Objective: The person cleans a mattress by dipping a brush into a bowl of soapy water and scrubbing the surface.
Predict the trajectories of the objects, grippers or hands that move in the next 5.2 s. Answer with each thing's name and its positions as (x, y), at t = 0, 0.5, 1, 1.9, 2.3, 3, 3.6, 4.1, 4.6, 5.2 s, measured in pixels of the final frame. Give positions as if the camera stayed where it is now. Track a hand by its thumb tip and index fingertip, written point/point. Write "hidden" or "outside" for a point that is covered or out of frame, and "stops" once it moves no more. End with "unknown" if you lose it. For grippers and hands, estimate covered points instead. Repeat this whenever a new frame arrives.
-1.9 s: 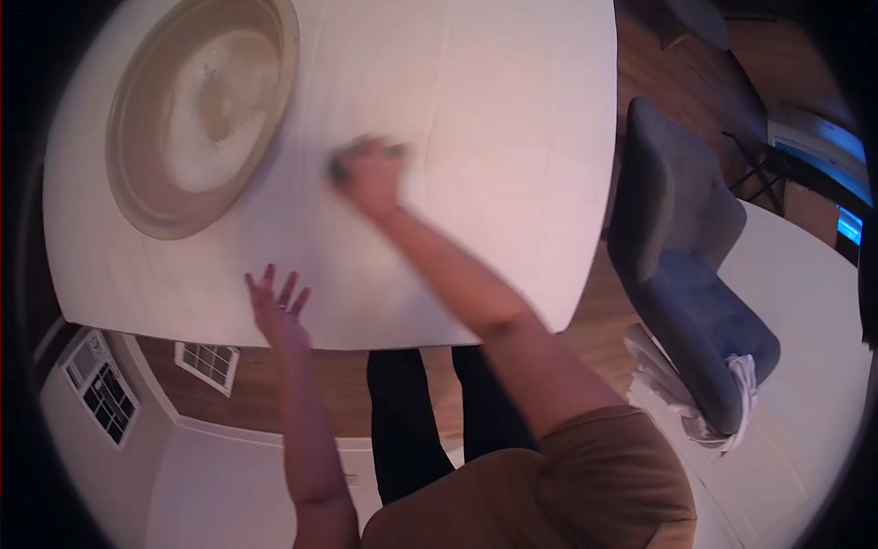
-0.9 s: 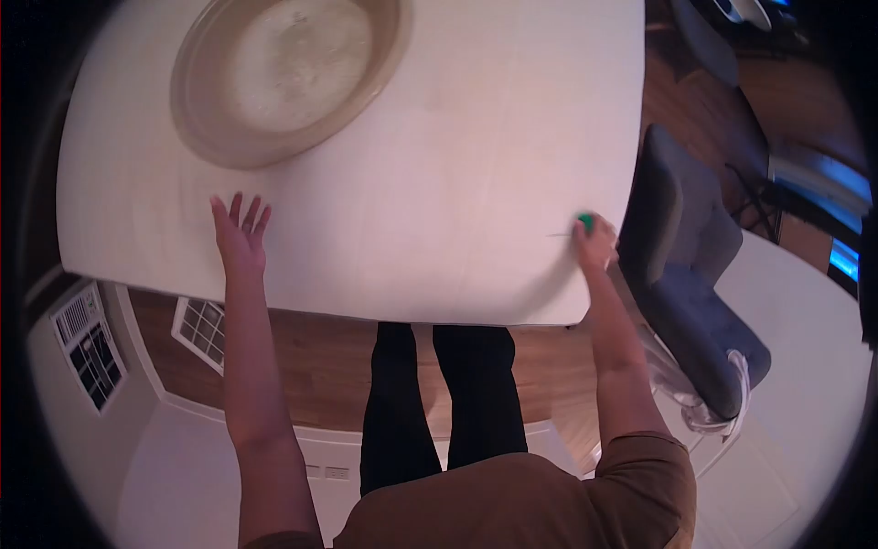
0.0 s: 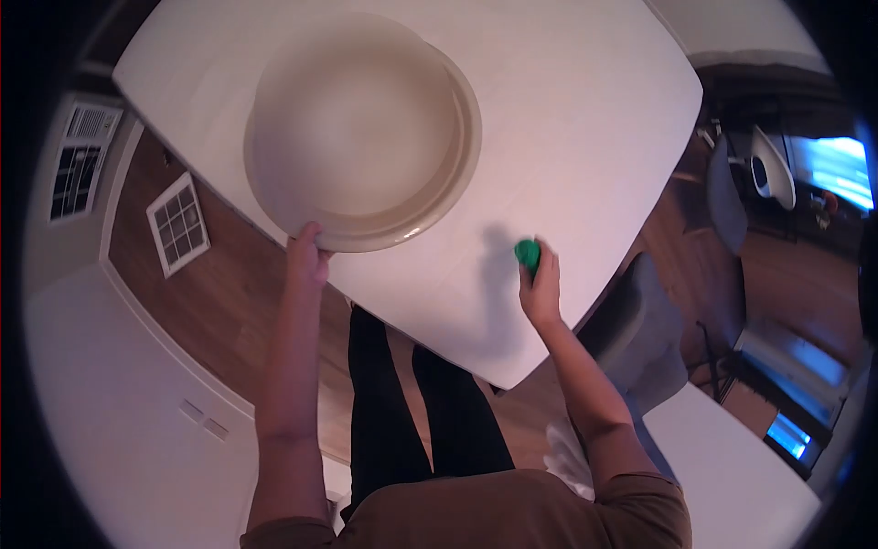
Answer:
beige plastic basin: (364, 133) (368, 188) (379, 123) (385, 98) (382, 93) (386, 84) (367, 96) (365, 122) (396, 174) (373, 191)
green scrub brush: (530, 257) (385, 171) (464, 206) (430, 241) (464, 178) (394, 267) (548, 330) (434, 265) (411, 265) (389, 279)
left hand: (319, 223)/(311, 212) (351, 279)/(346, 271) (342, 202)/(334, 190) (335, 152)/(326, 150) (330, 134)/(324, 134) (330, 134)/(322, 135) (330, 137)/(324, 133) (352, 163)/(350, 158) (390, 212)/(389, 208) (388, 216)/(387, 213)
right hand: (527, 267)/(540, 237) (400, 189)/(397, 158) (467, 224)/(476, 185) (440, 250)/(428, 234) (463, 193)/(466, 180) (410, 259)/(399, 251) (544, 336)/(550, 324) (440, 280)/(430, 265) (439, 286)/(429, 272) (398, 300)/(389, 288)

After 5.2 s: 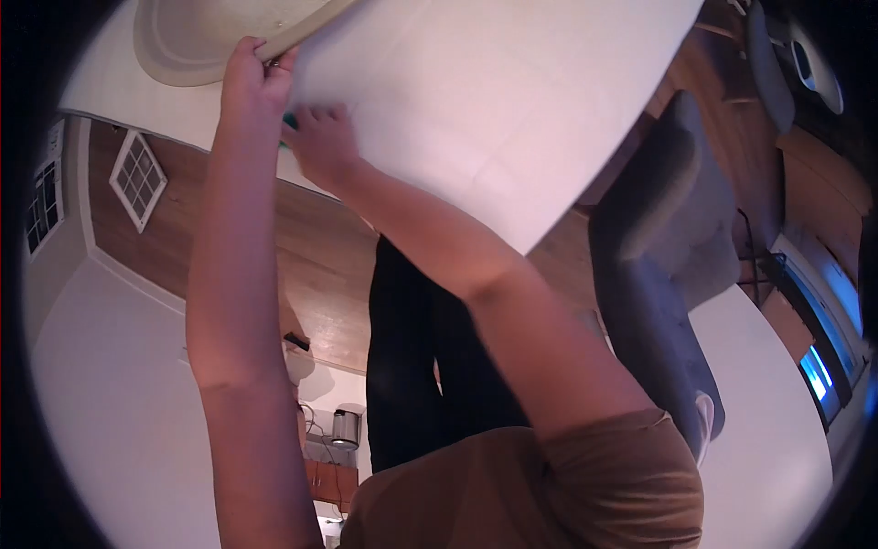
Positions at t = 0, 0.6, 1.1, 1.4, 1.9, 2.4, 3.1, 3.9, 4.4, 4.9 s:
beige plastic basin: (233, 19) (249, 5) outside outside outside outside outside outside outside outside
green scrub brush: (291, 125) (326, 109) (353, 54) (554, 174) (442, 37) outside outside (407, 98) (456, 132) (537, 151)
left hand: (257, 38)/(264, 39) (254, 40)/(259, 40) (247, 43)/(250, 40) (254, 48)/(258, 45) (249, 46)/(255, 44) (271, 45)/(269, 44) (313, 37)/(308, 39) (245, 12)/(250, 34) (390, 175)/(324, 192) (403, 167)/(337, 141)
right hand: (309, 150)/(293, 138) (342, 125)/(320, 112) (364, 69)/(343, 52) (558, 188)/(547, 166) (449, 55)/(437, 35) outside outside (426, 106)/(400, 83) (468, 135)/(448, 115) (546, 159)/(532, 133)

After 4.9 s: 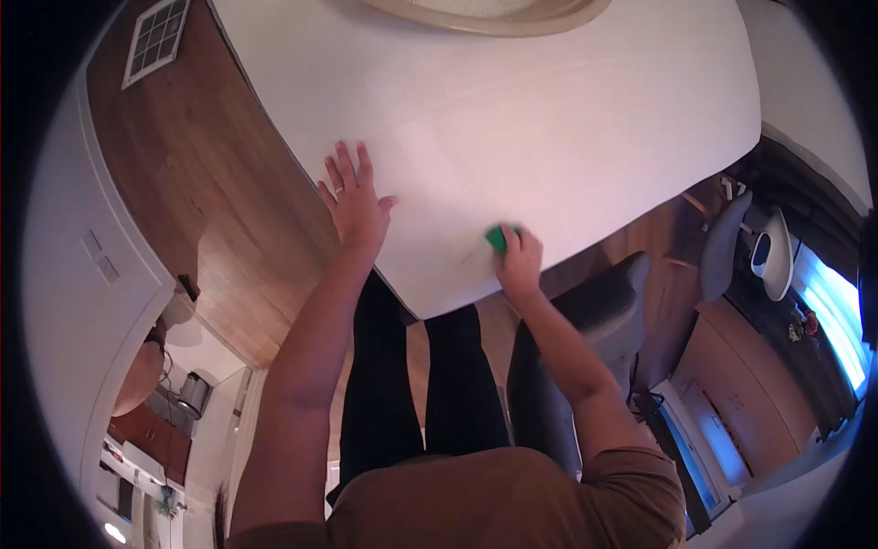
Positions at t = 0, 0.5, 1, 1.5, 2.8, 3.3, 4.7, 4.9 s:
green scrub brush: (499, 240) (527, 250) (517, 194) (515, 135) (518, 237) (483, 169) (491, 262) (571, 96)
right hand: (501, 249)/(505, 225) (524, 250)/(525, 224) (518, 203)/(522, 176) (517, 148)/(522, 119) (519, 248)/(521, 220) (488, 184)/(488, 152) (496, 268)/(492, 240) (564, 119)/(584, 75)

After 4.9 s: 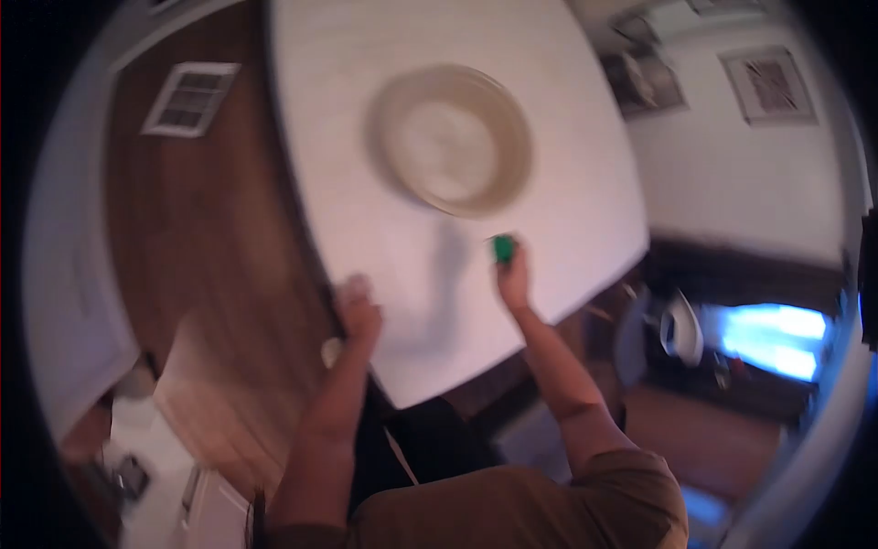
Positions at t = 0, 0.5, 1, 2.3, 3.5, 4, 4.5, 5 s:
green scrub brush: (503, 250) (452, 152) (511, 179) (523, 243) (545, 300) (541, 280) (525, 222) (498, 203)
left hand: (379, 308)/(363, 276) (382, 290)/(375, 255) (378, 288)/(376, 253) (373, 288)/(371, 253) (391, 288)/(372, 255) (449, 281)/(448, 247) unknown
right hand: (500, 262)/(510, 238) (457, 164)/(461, 151) (511, 189)/(520, 169) (527, 251)/(529, 240) (545, 308)/(549, 294) (543, 285)/(546, 271) (526, 237)/(530, 225) (501, 220)/(504, 207)

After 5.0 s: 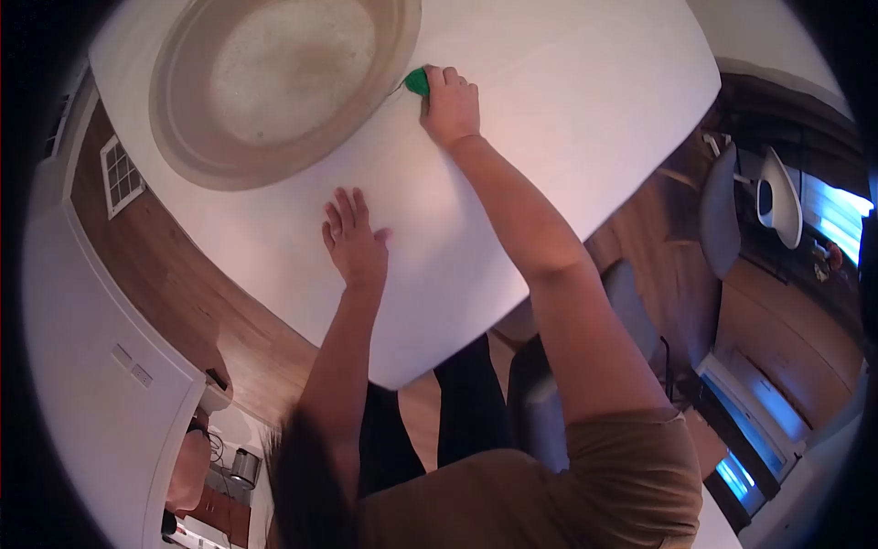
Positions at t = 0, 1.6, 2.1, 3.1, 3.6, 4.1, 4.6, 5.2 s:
beige plastic basin: (285, 69) (285, 69) (285, 69) (318, 85) stops
green scrub brush: (420, 82) (516, 392) (433, 295) (411, 264) (598, 207) (536, 264) (472, 302) (534, 260)
right hand: (439, 106)/(434, 84) (507, 396)/(528, 377) (421, 306)/(454, 271) (407, 282)/(435, 251) (599, 221)/(608, 203) (535, 278)/(543, 260) (477, 315)/(476, 298) (537, 276)/(542, 255)

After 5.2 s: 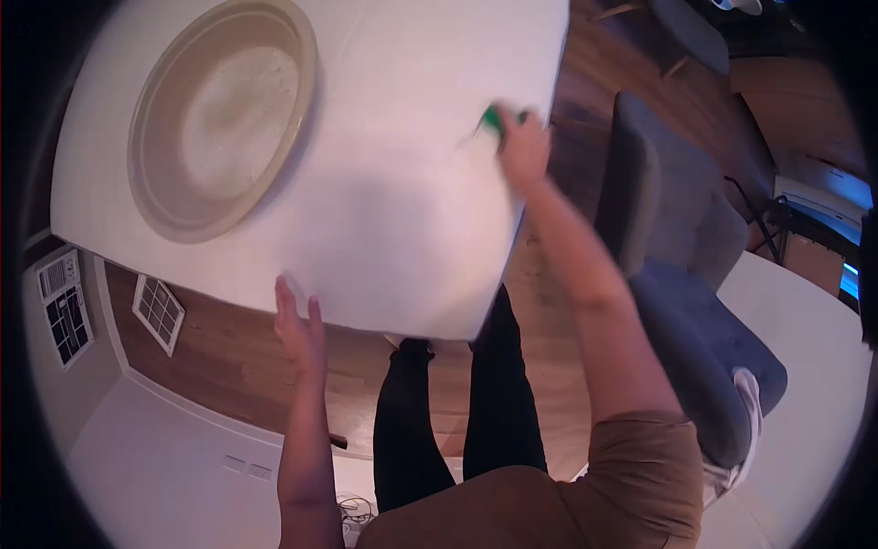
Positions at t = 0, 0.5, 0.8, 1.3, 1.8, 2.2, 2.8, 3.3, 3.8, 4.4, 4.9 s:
green scrub brush: (497, 119) (502, 67) (495, 125) (506, 116) (449, 83) (493, 7) (449, 1) outside (333, 28) (236, 84) (384, 67)
left hand: (309, 299)/(283, 278) (392, 207)/(368, 172) (384, 210)/(358, 181) (383, 205)/(357, 174) (379, 206)/(351, 175) (231, 286)/(221, 288) (215, 229)/(206, 233) (215, 231)/(203, 237) (209, 220)/(180, 274) (206, 227)/(166, 244) (202, 230)/(166, 261)
right hand: (512, 132)/(499, 109) (518, 77)/(503, 64) (510, 133)/(497, 113) (516, 125)/(517, 113) (462, 90)/(456, 74) (494, 12)/(497, 2) (447, 21)/(441, 6) outside (343, 40)/(329, 4) (262, 84)/(232, 71) (402, 65)/(383, 64)

